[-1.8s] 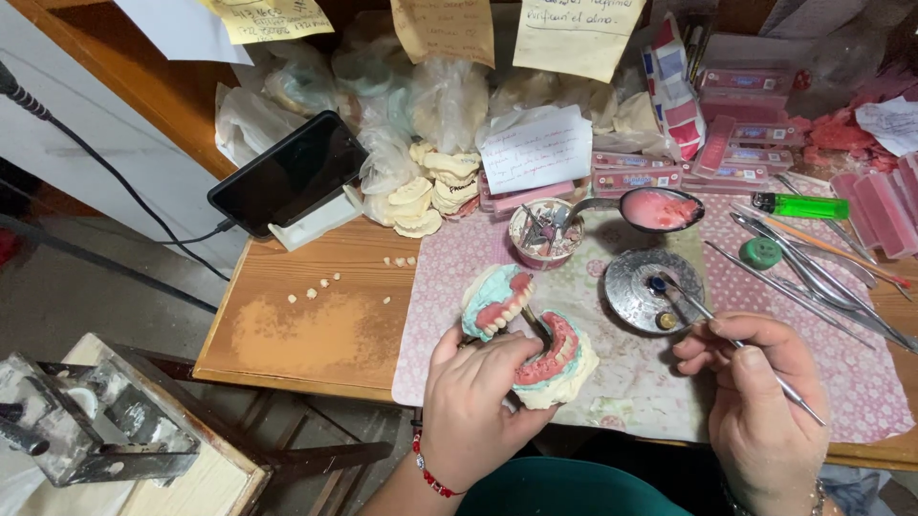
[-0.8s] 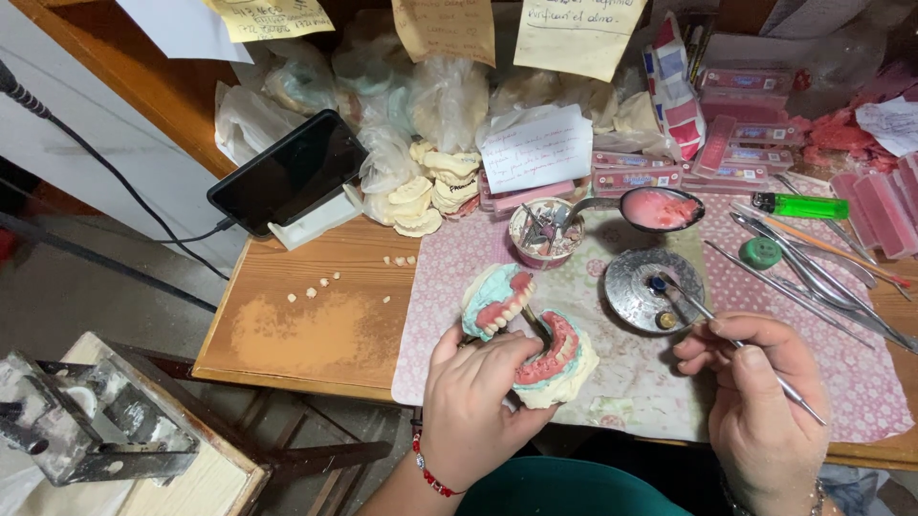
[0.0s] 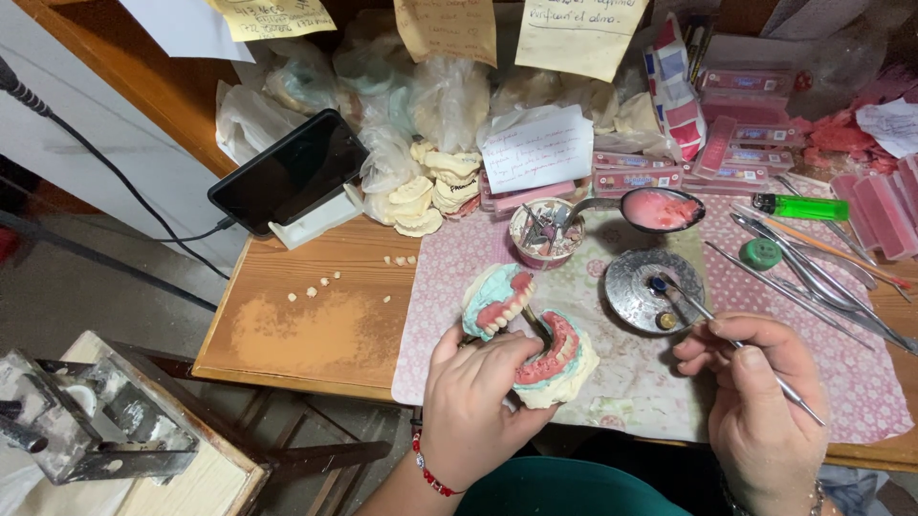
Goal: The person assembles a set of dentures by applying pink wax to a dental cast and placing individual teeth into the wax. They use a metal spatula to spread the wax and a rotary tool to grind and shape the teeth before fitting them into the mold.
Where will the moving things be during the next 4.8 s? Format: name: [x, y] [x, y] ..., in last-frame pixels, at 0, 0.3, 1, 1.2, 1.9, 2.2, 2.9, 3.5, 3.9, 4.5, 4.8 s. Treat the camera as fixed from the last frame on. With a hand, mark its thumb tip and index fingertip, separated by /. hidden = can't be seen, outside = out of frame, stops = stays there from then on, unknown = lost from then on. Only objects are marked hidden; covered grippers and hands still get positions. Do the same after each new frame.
metal wax spatula: [744, 348] [743, 349] [621, 433] [621, 433] [624, 430] [627, 428] [631, 432] [650, 429] [645, 436] [644, 431] [636, 433]
right hand: [746, 349]/[721, 331] [746, 350]/[721, 330] [632, 468]/[596, 419] [629, 457]/[596, 416] [636, 452]/[600, 420] [646, 451]/[603, 416] [648, 459]/[604, 419] [662, 452]/[623, 414] [653, 460]/[614, 420] [653, 455]/[616, 417] [641, 456]/[606, 419]

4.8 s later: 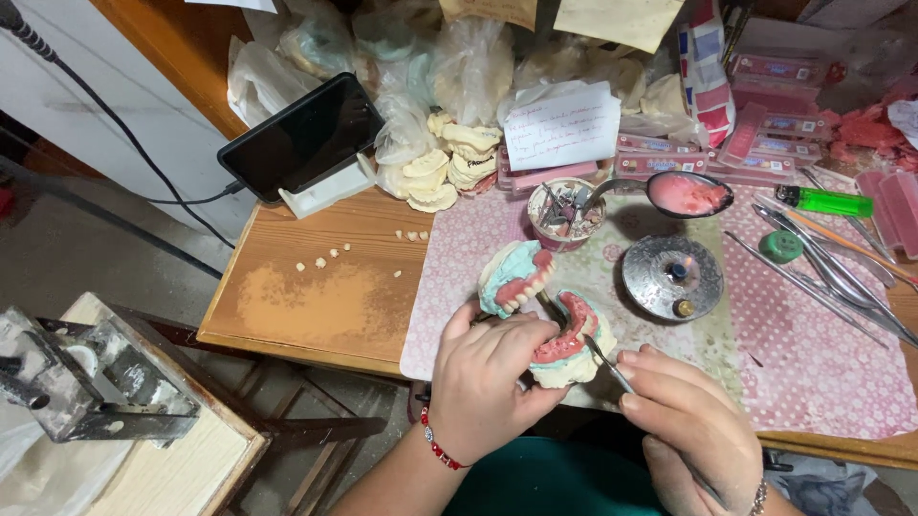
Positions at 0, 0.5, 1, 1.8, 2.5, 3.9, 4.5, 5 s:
metal wax spatula: [656, 420] [654, 422] [654, 425] [661, 415] [661, 416] [655, 423] [638, 425] [647, 424]
right hand: [660, 442]/[624, 404] [661, 445]/[627, 408] [658, 445]/[625, 412] [664, 439]/[634, 399] [667, 445]/[633, 402] [660, 442]/[627, 412] [636, 443]/[611, 418] [659, 464]/[624, 405]

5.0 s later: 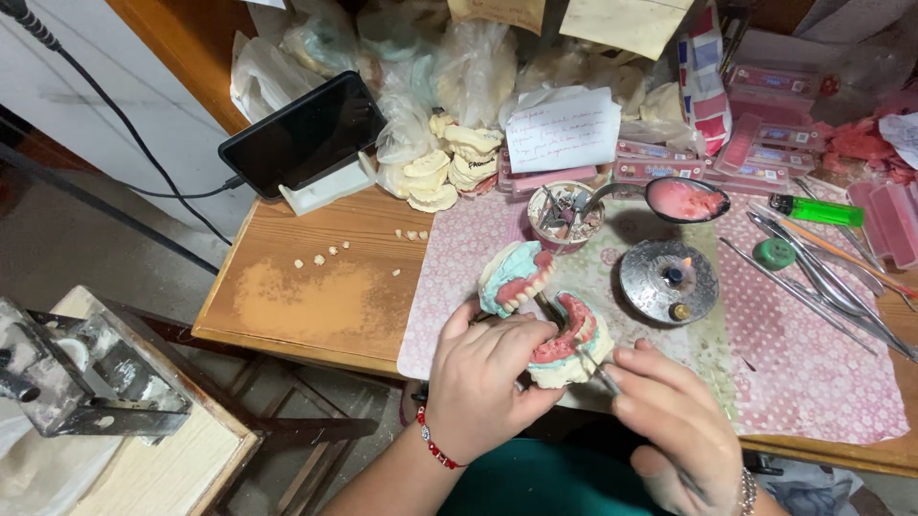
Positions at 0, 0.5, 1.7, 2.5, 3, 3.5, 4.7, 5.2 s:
hinged dental cast with pink wax dentures: [545, 312] [545, 315] [528, 287] [528, 287] [528, 287] [536, 282] [547, 280] [538, 285]
metal wax spatula: [641, 424] [833, 278] [764, 323] [776, 322] stops
small white artificial tooth: [396, 272] [396, 272] [396, 272] hidden hidden hidden hidden [531, 322]
left hand: [563, 376]/[551, 334] [559, 375]/[552, 344] [379, 284]/[383, 269] [392, 271]/[390, 271] [485, 309]/[502, 298] [530, 310]/[521, 289] [549, 311]/[555, 285] [527, 322]/[531, 315]
right hand: [652, 464]/[619, 406] [809, 266]/[794, 242] [752, 328]/[752, 312] [610, 363]/[602, 350] [621, 337]/[614, 324] [582, 305]/[578, 278] [585, 305]/[569, 291] [578, 308]/[567, 293]

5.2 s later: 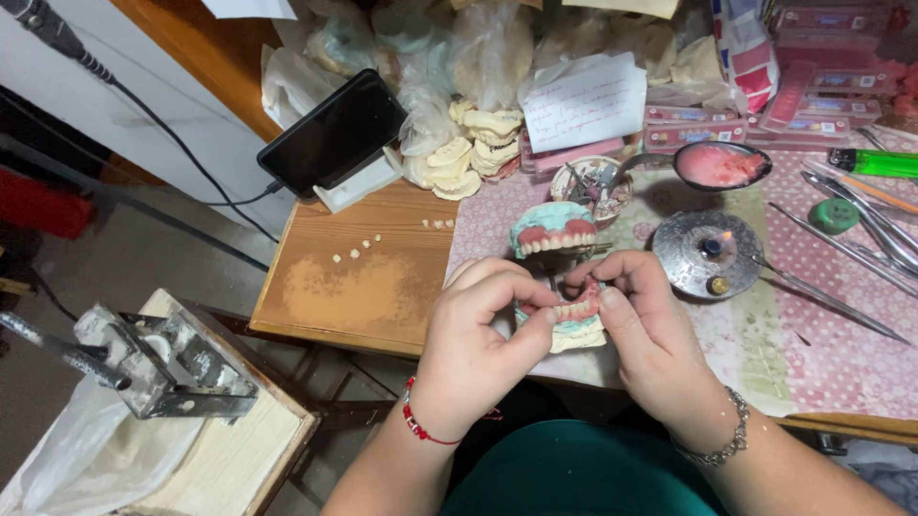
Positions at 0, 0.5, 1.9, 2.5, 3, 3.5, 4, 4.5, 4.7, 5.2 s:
thin metal carving tool: [849, 254] [849, 254] [849, 254] [849, 254] [849, 254] [849, 254] [849, 254] [882, 258] [879, 273] [838, 341]
left hand: [550, 312]/[554, 306] [547, 317]/[558, 313] [556, 321]/[561, 303] [562, 319]/[554, 307] [561, 319]/[563, 297] [573, 358]/[555, 293] [572, 362]/[539, 294] [541, 332]/[519, 284] [570, 367]/[537, 288] [598, 364]/[565, 299]
right hand: [605, 296]/[594, 281] [608, 296]/[593, 282] [607, 295]/[591, 282] [607, 291]/[590, 283] [620, 295]/[611, 275] [589, 322]/[575, 306] [632, 316]/[651, 322] [908, 290]/outside [903, 288]/[915, 270] [772, 352]/[761, 347]

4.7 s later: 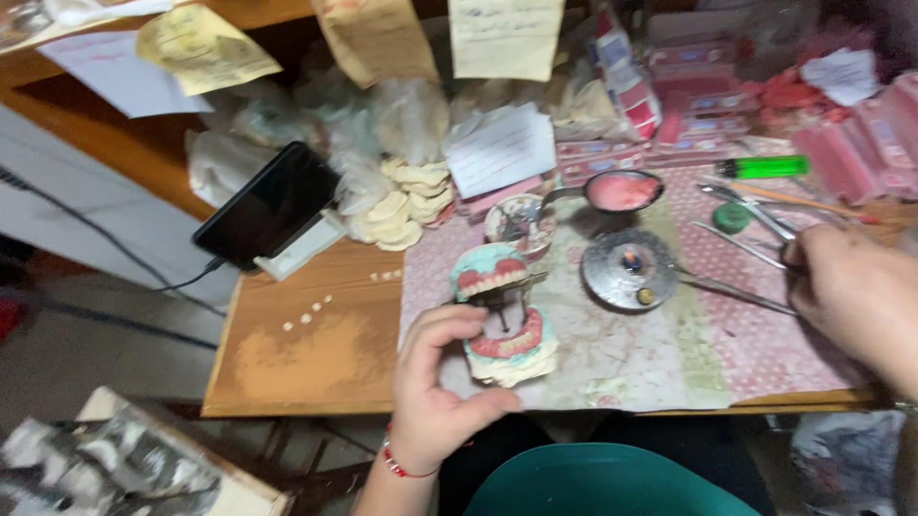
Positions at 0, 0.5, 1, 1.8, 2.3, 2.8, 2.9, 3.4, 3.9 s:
thin metal carving tool: [775, 262] [724, 343] [654, 379] [647, 390] [648, 388] [651, 374] stops
left hand: [515, 404]/[474, 331] [543, 395]/[502, 338] [546, 389]/[505, 340] [545, 388]/[508, 342] [543, 391]/[510, 345] [545, 391]/[504, 337] [547, 391]/[505, 342] [546, 389]/[506, 344] [546, 395]/[502, 327]
right hand: [798, 272]/[804, 254] [688, 356]/[679, 353] [576, 371]/[600, 368] [568, 377]/[587, 377] [567, 375]/[587, 376] [572, 369]/[597, 366] stops

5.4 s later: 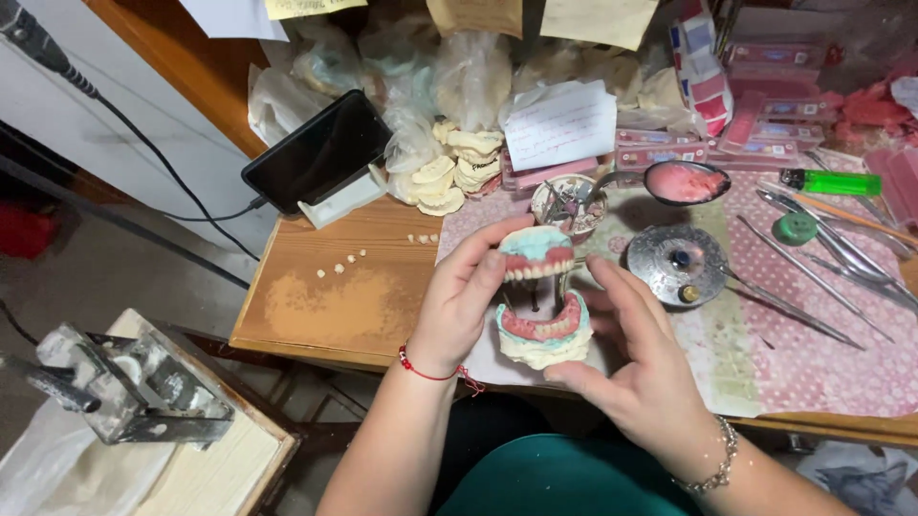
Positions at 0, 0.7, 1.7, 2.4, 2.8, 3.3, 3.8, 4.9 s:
small white artificial tooth: [320, 272] [320, 272] [320, 272] [320, 272] [320, 272] [320, 272] [320, 272] [551, 377]
left hand: [500, 255]/[526, 223] [504, 296]/[534, 255] [511, 290]/[538, 248] [492, 254]/[513, 219] [475, 261]/[476, 216] [519, 328]/[521, 307] [420, 289]/[426, 286] [546, 386]/[544, 368]
right hand: [555, 374]/[596, 267] [554, 381]/[584, 278] [567, 368]/[600, 317] [569, 362]/[591, 317] [563, 365]/[591, 303] [564, 364]/[589, 301] [607, 350]/[626, 302] [584, 407]/[555, 383]

